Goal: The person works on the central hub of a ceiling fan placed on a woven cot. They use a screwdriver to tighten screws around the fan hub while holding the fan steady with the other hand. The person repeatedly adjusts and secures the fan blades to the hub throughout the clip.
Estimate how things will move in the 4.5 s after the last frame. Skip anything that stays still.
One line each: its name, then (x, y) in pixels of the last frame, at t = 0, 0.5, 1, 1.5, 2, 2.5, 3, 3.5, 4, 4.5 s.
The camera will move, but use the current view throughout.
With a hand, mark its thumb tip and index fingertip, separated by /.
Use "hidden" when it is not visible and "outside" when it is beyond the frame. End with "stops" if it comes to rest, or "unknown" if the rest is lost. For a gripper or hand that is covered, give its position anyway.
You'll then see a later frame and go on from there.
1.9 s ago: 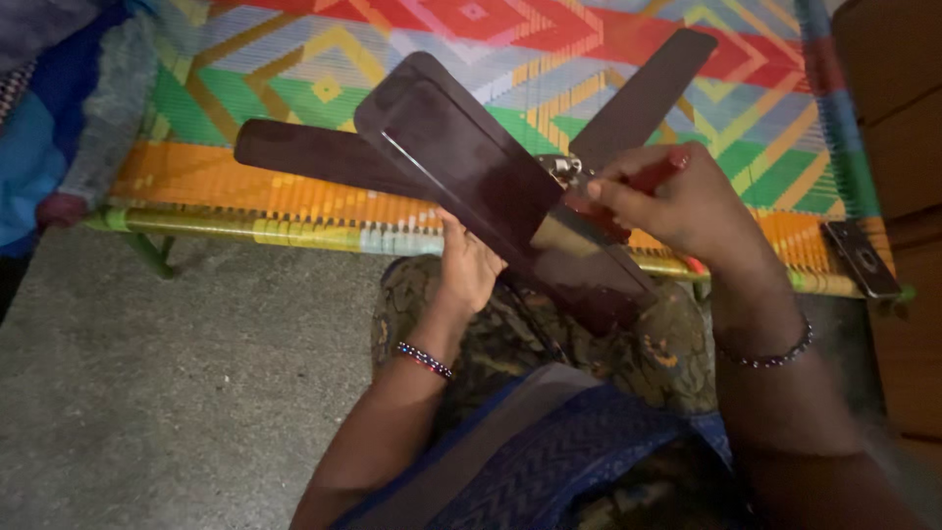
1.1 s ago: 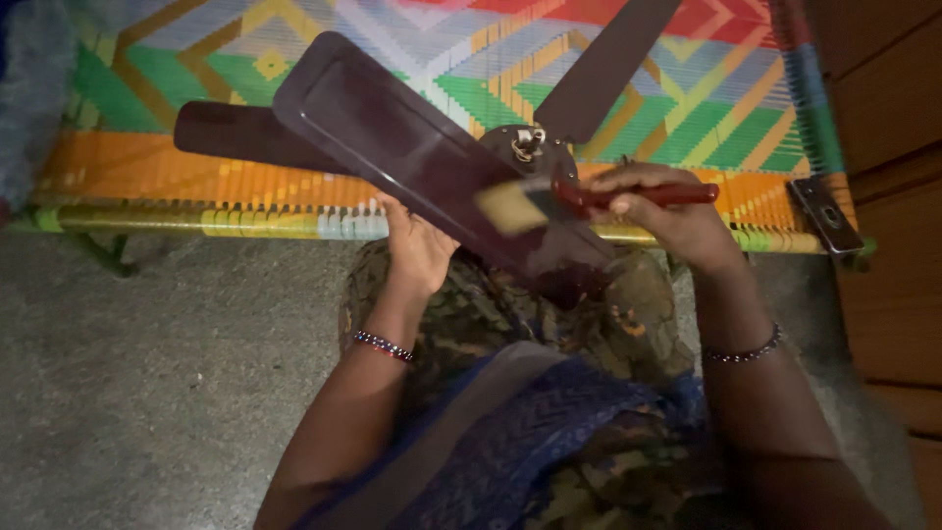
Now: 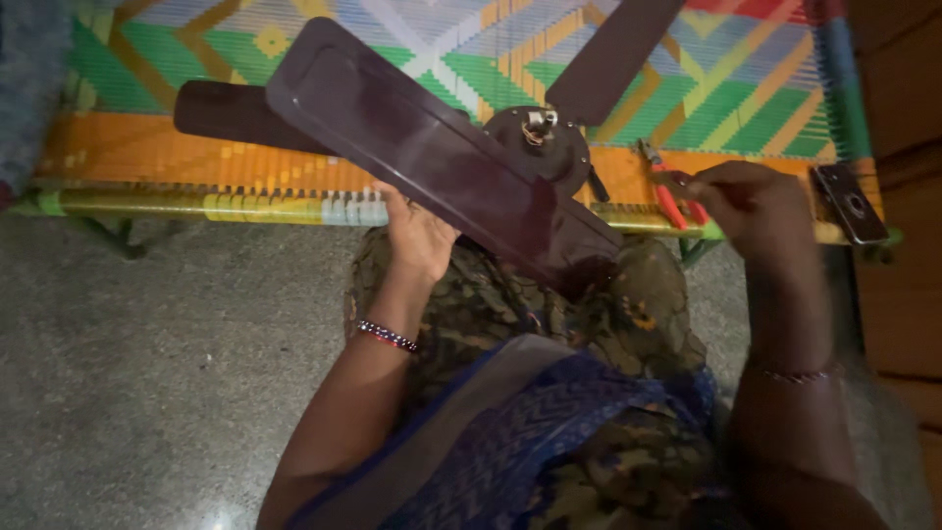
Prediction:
loose brown fan blade: (439, 156) (432, 159) (431, 177) (426, 205) (401, 218) (415, 232) (403, 211) (453, 216) (472, 257) (454, 276)
red-handled paintbrush: (680, 183) (633, 250) (706, 166) (684, 180) (679, 178) (694, 185) (703, 188) stops
left hand: (375, 185)/(438, 159) (366, 185)/(423, 157) (361, 200)/(409, 170) (361, 204)/(403, 175) (336, 214)/(394, 209) (341, 213)/(408, 212) (348, 209)/(407, 205) (122, 215)/(145, 201) (481, 205)/(465, 184) (491, 235)/(474, 230)
right hand: (689, 189)/(691, 180) (624, 240)/(629, 246) (706, 178)/(711, 168) (677, 196)/(674, 182) (679, 217)/(670, 195) (692, 200)/(692, 184) (545, 254)/(537, 230) (573, 233)/(552, 209) (561, 254)/(540, 233) (557, 277)/(530, 257)

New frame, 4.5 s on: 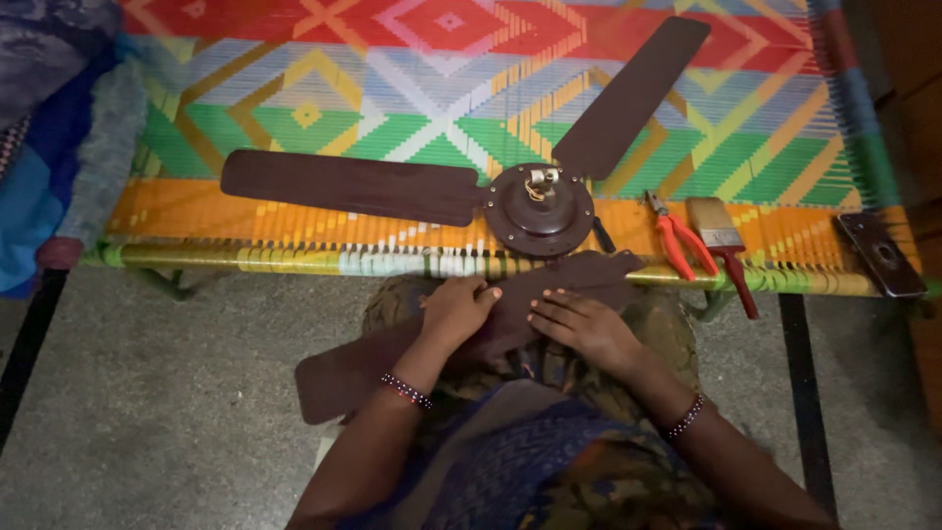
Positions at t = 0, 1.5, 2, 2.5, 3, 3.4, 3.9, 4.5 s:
loose brown fan blade: (464, 331) (402, 347) stops
ceiling fan hub with two blades: (539, 208) (539, 208) (536, 200) (536, 201) (540, 199) (538, 196) (538, 198) (521, 201)
left hand: (498, 293)/(483, 287) (425, 208)/(440, 222) (423, 225)/(420, 226) (415, 217)/(407, 219) (432, 210)/(424, 202) (439, 191)/(435, 181) (440, 186)/(432, 179) (451, 211)/(434, 210)
right hand: (559, 336)/(532, 316) (601, 227)/(604, 218) (583, 215)/(592, 201) (581, 209)/(580, 207) (586, 215)/(582, 209) (580, 236)/(583, 217) (579, 243)/(577, 228) (564, 246)/(559, 233)

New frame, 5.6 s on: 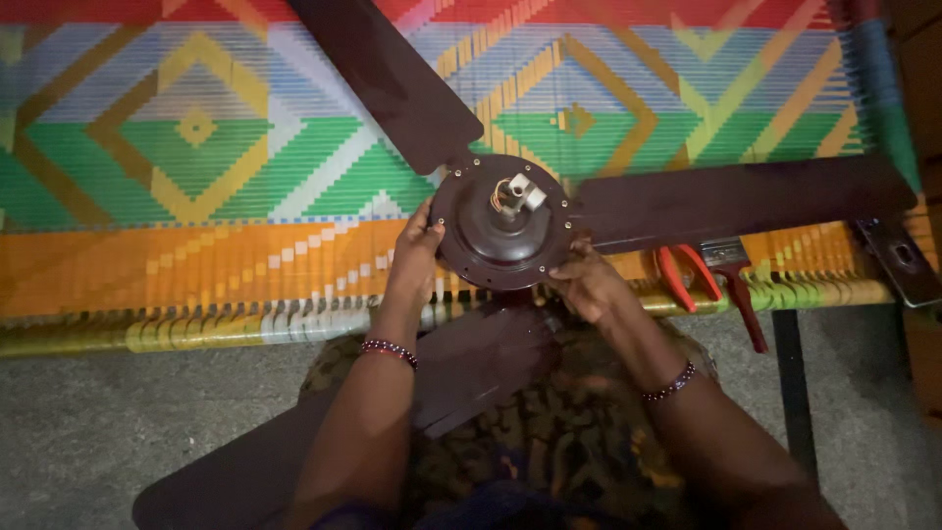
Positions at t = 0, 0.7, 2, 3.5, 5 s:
ceiling fan hub with two blades: (503, 219) (490, 207) (496, 210) (492, 197) (492, 201)
black-handled screwdriver: hidden hidden (598, 261) (618, 234) (612, 237)
right hand: (551, 268)/(558, 239) (542, 251)/(549, 231) (611, 277)/(623, 266) (642, 199)/(642, 191) (627, 211)/(630, 213)

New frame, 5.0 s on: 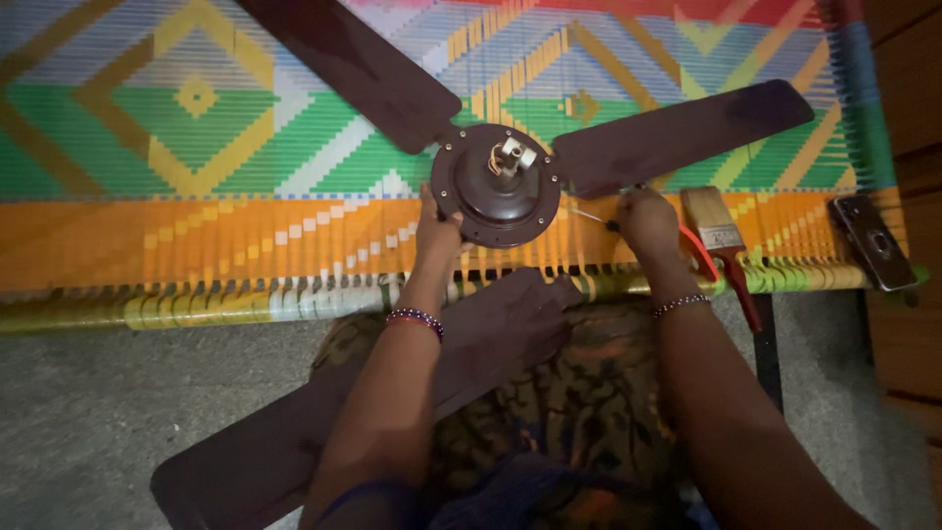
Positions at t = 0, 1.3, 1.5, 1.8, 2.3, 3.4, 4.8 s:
ceiling fan hub with two blades: (495, 184) (490, 183) (487, 183) (487, 185) (519, 193) (520, 203) (511, 211)
left hand: (455, 214)/(425, 185) (451, 214)/(422, 176) (451, 212)/(429, 184) (451, 215)/(435, 185) (481, 219)/(464, 183) (478, 229)/(460, 198) (475, 291)/(463, 263)
right hand: (623, 198)/(626, 200) (590, 199)/(584, 168) (562, 191)/(559, 155) (562, 181)/(556, 148) (597, 195)/(574, 158) (594, 211)/(567, 170) (588, 237)/(578, 222)

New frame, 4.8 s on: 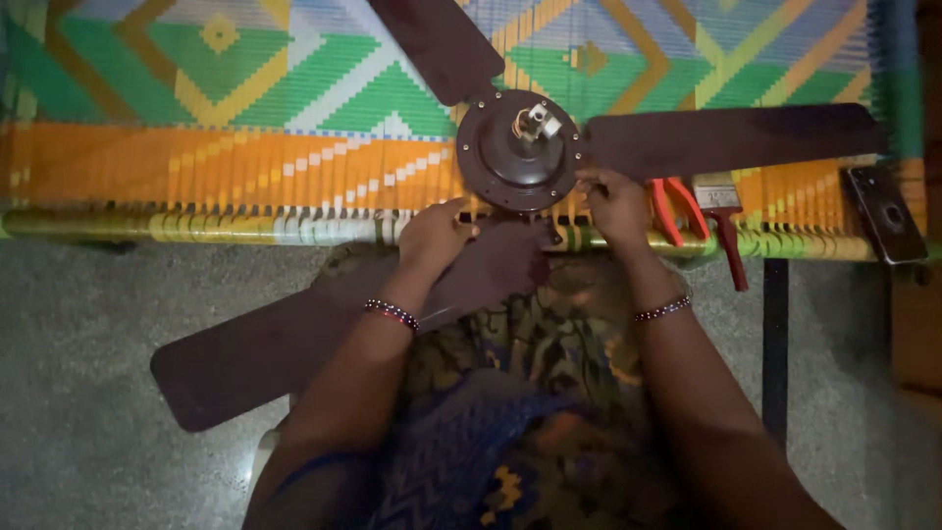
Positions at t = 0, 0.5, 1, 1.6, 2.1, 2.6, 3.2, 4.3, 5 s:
loose brown fan blade: (353, 321) (321, 361) (325, 373) (331, 377) (330, 384) (340, 382) (366, 326) stops
left hand: (474, 231)/(464, 205) (433, 235)/(426, 238) (407, 227)/(400, 231) (409, 237)/(409, 213) (445, 259)/(461, 220) (454, 239)/(462, 215) (470, 189)/(468, 177) (473, 166)/(466, 141) (469, 158)/(462, 131)
right hand: (590, 188)/(581, 173) (533, 243)/(527, 222) (519, 252)/(508, 221) (514, 261)/(488, 229) (518, 264)/(492, 231) (541, 203)/(544, 171) (526, 147)/(523, 127) (531, 143)/(533, 130) (523, 152)/(526, 131)

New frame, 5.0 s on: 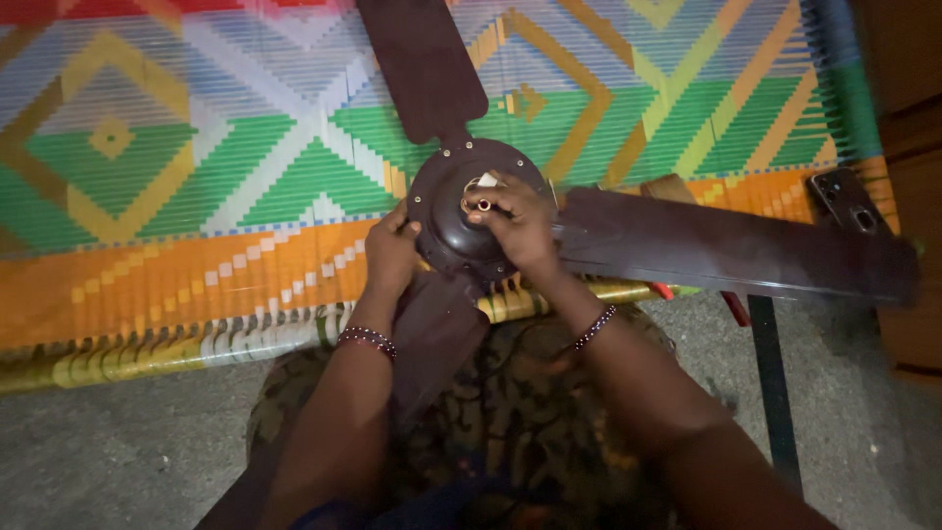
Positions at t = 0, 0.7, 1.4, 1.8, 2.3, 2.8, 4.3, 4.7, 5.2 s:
ceiling fan hub with two blades: (480, 209) (472, 214) (464, 212) (474, 213) (478, 213) (481, 230) (481, 214) (481, 221) (489, 222)
left hand: (418, 219)/(406, 191) (405, 233)/(399, 209) (406, 220)/(398, 193) (412, 220)/(404, 194) (414, 218)/(407, 194) (410, 244)/(407, 215) (419, 229)/(424, 202) (419, 238)/(417, 209) (426, 238)/(422, 211)
right hand: (471, 216)/(470, 193) (464, 220)/(466, 203) (472, 215)/(462, 191) (599, 194)/(596, 186) (623, 216)/(636, 215) (645, 243)/(650, 248) (598, 180)/(609, 178) (574, 205)/(590, 201) (576, 160)/(583, 159)

